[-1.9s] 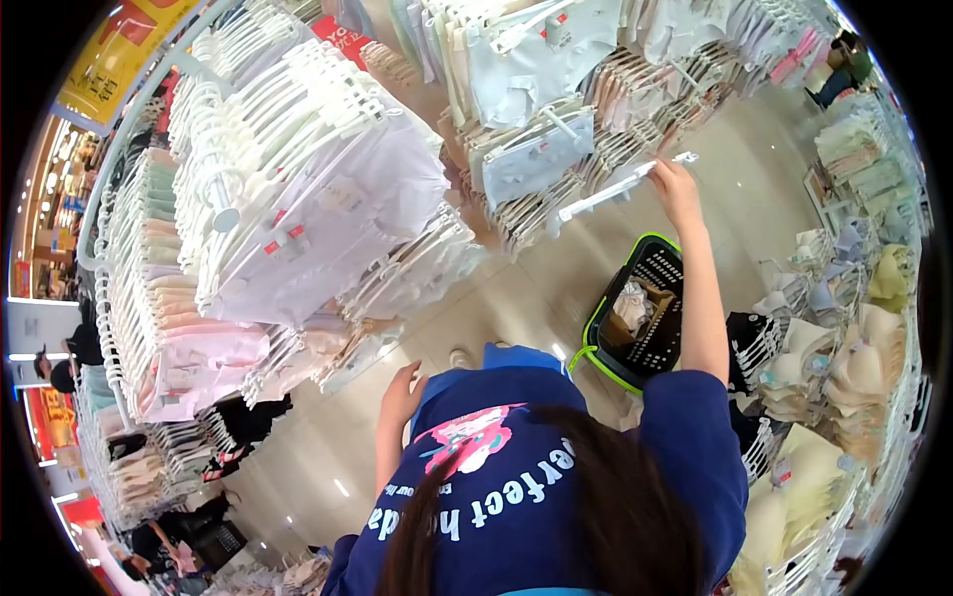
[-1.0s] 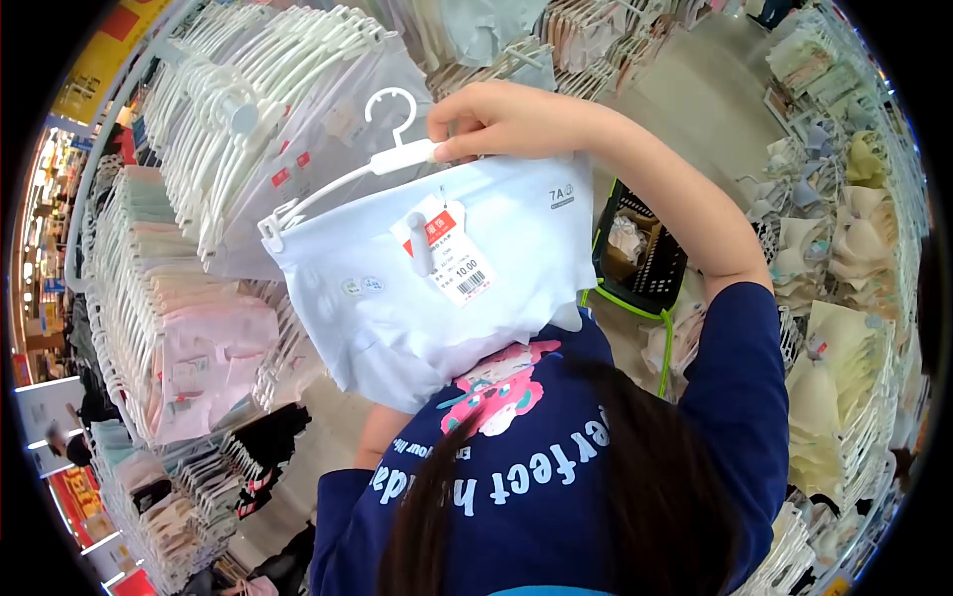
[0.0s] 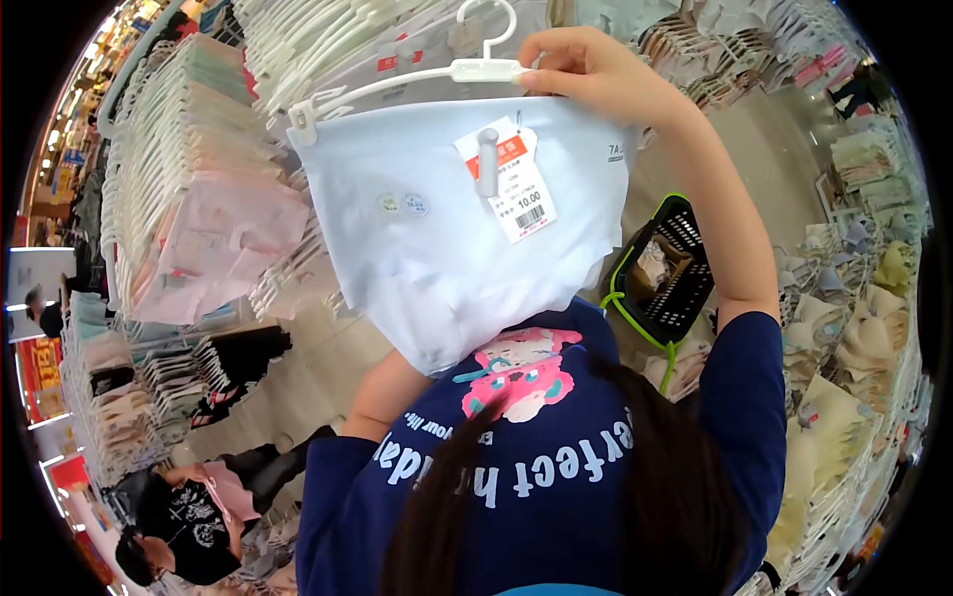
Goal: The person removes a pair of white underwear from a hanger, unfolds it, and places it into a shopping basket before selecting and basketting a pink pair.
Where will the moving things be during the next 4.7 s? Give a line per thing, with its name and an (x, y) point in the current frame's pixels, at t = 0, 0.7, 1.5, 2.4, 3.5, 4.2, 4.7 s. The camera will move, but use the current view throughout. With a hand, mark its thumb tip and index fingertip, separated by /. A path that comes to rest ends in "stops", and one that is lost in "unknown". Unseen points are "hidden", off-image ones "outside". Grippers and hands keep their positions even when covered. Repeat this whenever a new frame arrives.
pale blue-white underwear: (459, 223) (476, 214) (632, 175) (647, 197) (528, 226) (536, 237) (574, 256)
white plastic clip hanger: (487, 70) (476, 40) (719, 63) (681, 87) (600, 161) (563, 183) (596, 150)
left hand: (468, 239)/(513, 228) (501, 238)/(543, 231) (498, 211)/(515, 196) (493, 211)/(551, 210) (434, 180)/(448, 159) (506, 197)/(506, 185) (530, 212)/(520, 195)
right hand: (521, 85)/(528, 82) (514, 53)/(518, 51) (593, 25)/(600, 27) (618, 50)/(608, 19) (629, 183)/(594, 123) (535, 178)/(535, 171) (588, 60)/(590, 55)

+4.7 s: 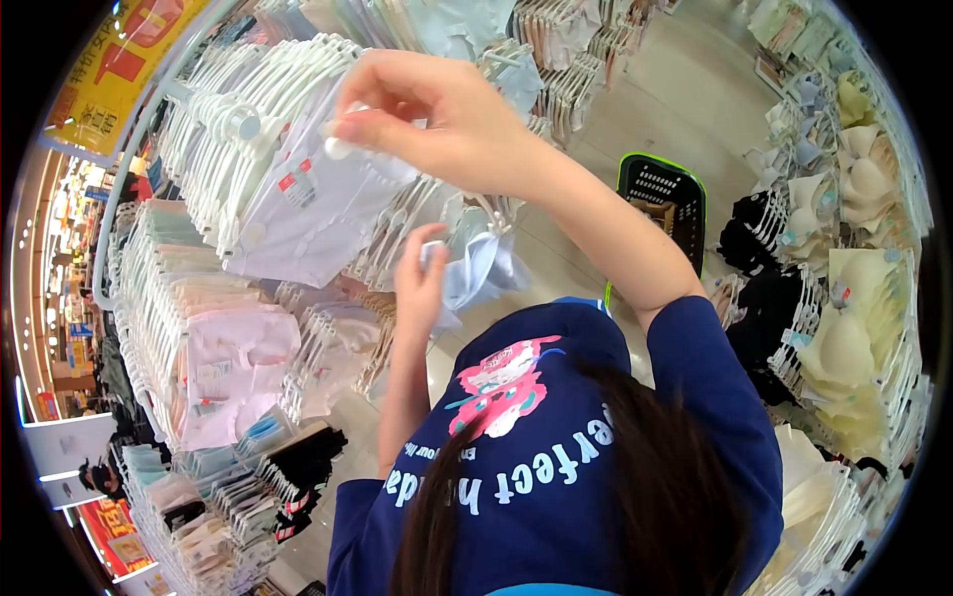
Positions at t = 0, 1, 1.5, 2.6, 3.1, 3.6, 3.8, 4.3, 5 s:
pale blue-white underwear: (476, 268) (532, 280) (534, 269) (472, 297) (481, 246) (487, 186) (508, 123) (572, 133) (572, 162)
white plastic clip hanger: (424, 179) (472, 221) (523, 185) (516, 89) (500, 76) (489, 87) stops
left hand: (447, 245)/(439, 234) (527, 274)/(526, 259) (537, 266)/(518, 262) (468, 293)/(454, 298) (473, 258)/(462, 258) (478, 207)/(476, 191) (494, 157)/(495, 130) (493, 72)/(512, 59) (455, 112)/(507, 107)
right hand: (339, 137)/(352, 124) (537, 262)/(533, 250) (551, 248)/(548, 247) (565, 54)/(559, 50) (563, 51)/(558, 48) (556, 49)/(551, 26) (541, 104)/(539, 76) (587, 152)/(577, 167) (724, 157)/(689, 131)

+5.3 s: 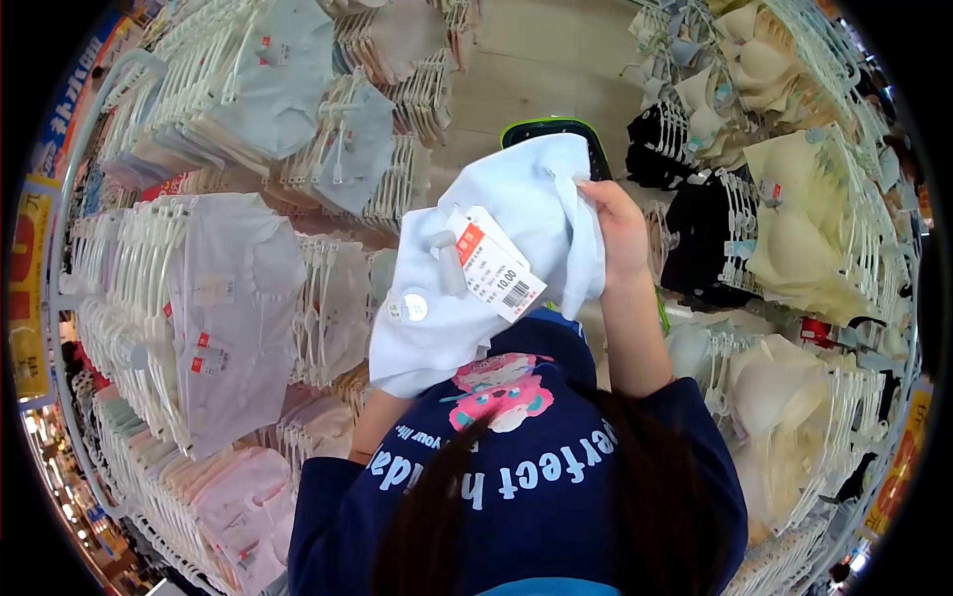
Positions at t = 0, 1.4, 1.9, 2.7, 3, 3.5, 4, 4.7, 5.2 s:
pale blue-white underwear: (484, 261) (518, 262) (572, 203) (513, 215) (449, 198) (428, 213) (537, 254) (550, 229) (522, 235)
left hand: (418, 235)/(467, 228) (438, 269)/(492, 265) (539, 274)/(547, 253) (453, 165)/(467, 170) (371, 159)/(423, 129) (390, 191)/(382, 142) (399, 204)/(367, 174) (508, 259)/(517, 241) (474, 262)/(455, 248)
right hand: (589, 183)/(546, 179) (634, 183)/(605, 184) (640, 166)/(590, 158) (621, 186)/(606, 161) (488, 288)/(482, 246) (505, 241)/(475, 236) (541, 200)/(555, 233) (602, 207)/(602, 228) (610, 222)/(622, 228)

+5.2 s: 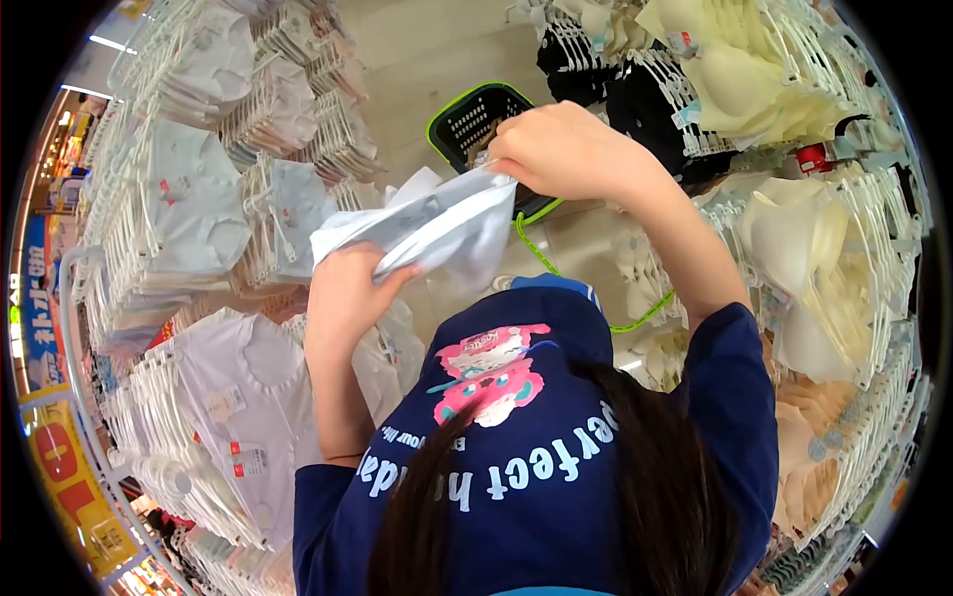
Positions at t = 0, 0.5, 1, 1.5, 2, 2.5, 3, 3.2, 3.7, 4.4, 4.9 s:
pale blue-white underwear: (432, 223) (434, 218) (433, 293) (473, 300) (490, 300) (434, 277) (406, 253) (408, 252) (438, 241) (503, 216) (502, 157)
left hand: (406, 271)/(387, 267) (416, 302)/(433, 278) (453, 412)/(483, 369) (455, 412)/(448, 392) (474, 403)/(461, 387) (501, 395)/(514, 376) (426, 376)/(439, 349) (418, 373)/(449, 337) (444, 358)/(446, 343) (508, 267)/(497, 244) (490, 208)/(488, 193)
right hand: (505, 163)/(523, 161) (481, 133)/(510, 137) (568, 228)/(583, 239) (585, 261)/(594, 270) (595, 256)/(600, 264) (637, 204)/(601, 219) (564, 175)/(515, 187) (543, 174)/(502, 191) (556, 172)/(513, 186) (521, 162)/(503, 170) (502, 192)/(503, 168)

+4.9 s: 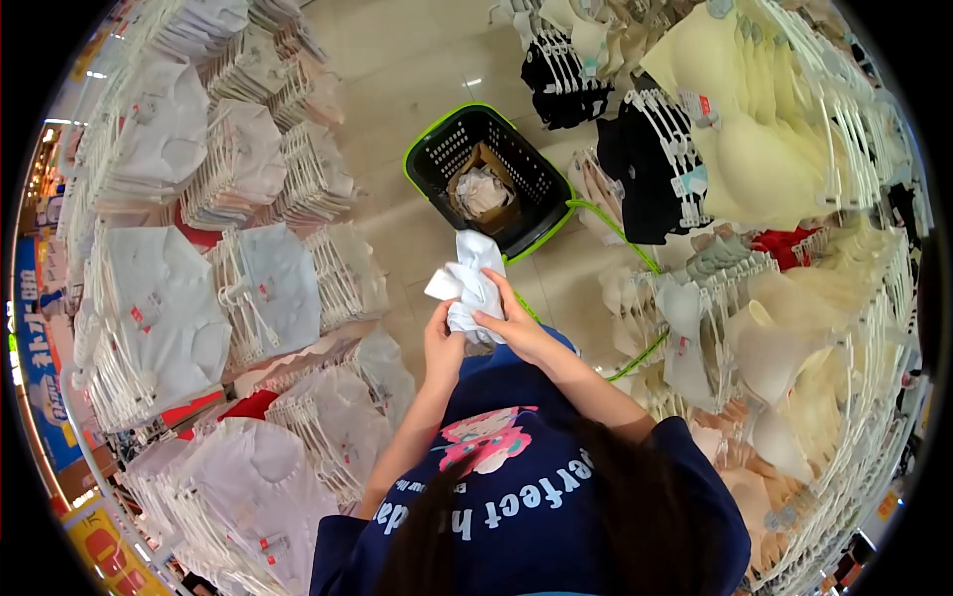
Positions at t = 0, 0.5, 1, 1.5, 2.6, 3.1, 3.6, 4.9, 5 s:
pale blue-white underwear: (474, 286) (490, 235) (480, 194) stops
left hand: (465, 319)/(463, 300) (426, 331)/(420, 324) (429, 416)/(425, 417) (422, 393)/(418, 393) (339, 504)/(324, 507) outside (331, 590)/(321, 591) (341, 568)/(324, 574) (344, 565)/(323, 571)
right hand: (476, 314)/(478, 276) (480, 218)/(485, 210) (484, 199)/(492, 185) (519, 292)/(522, 296) (383, 348)/(382, 345) (376, 402)/(373, 398) (398, 387)/(395, 383) (423, 409)/(430, 397) (425, 406)/(431, 394)

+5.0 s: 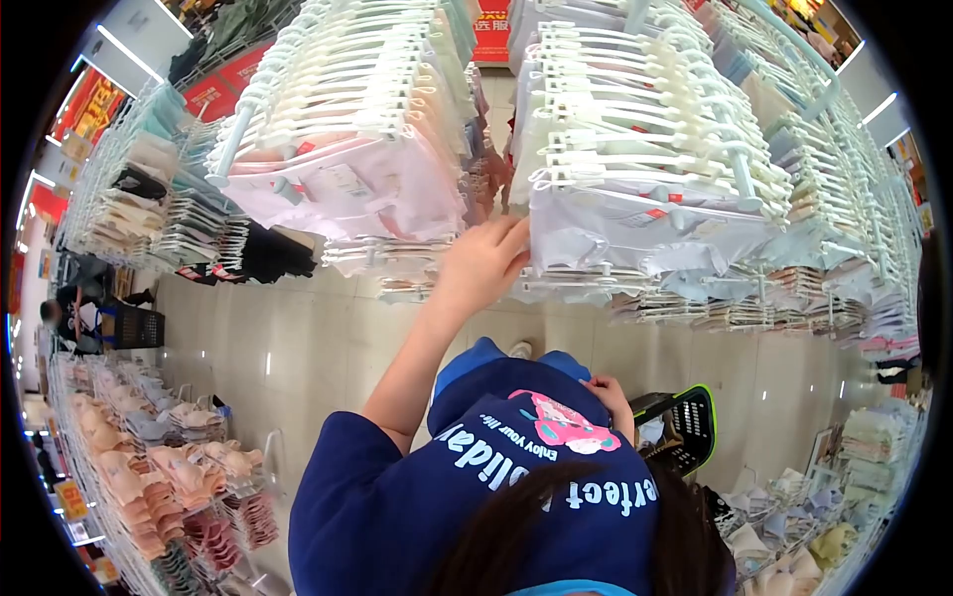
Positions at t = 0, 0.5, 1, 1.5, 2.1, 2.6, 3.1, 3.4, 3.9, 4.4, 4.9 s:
left hand: (521, 257)/(532, 222) (525, 273)/(521, 242) (578, 312)/(579, 297) (771, 317)/(797, 293) (625, 353)/(627, 325) (506, 402)/(495, 397) (564, 351)/(557, 350) (543, 382)/(535, 375) (642, 325)/(640, 312) (788, 269)/(784, 219) (803, 289)/(813, 260)
right hand: (581, 384)/(589, 393) (582, 378)/(590, 390) (607, 387)/(610, 398) (690, 397)/(686, 403) (699, 356)/(696, 358) (791, 318)/(792, 311) (821, 338)/(821, 330) (877, 314)/(886, 308) (802, 312)/(831, 309) (702, 448)/(701, 441) (695, 456)/(691, 455)

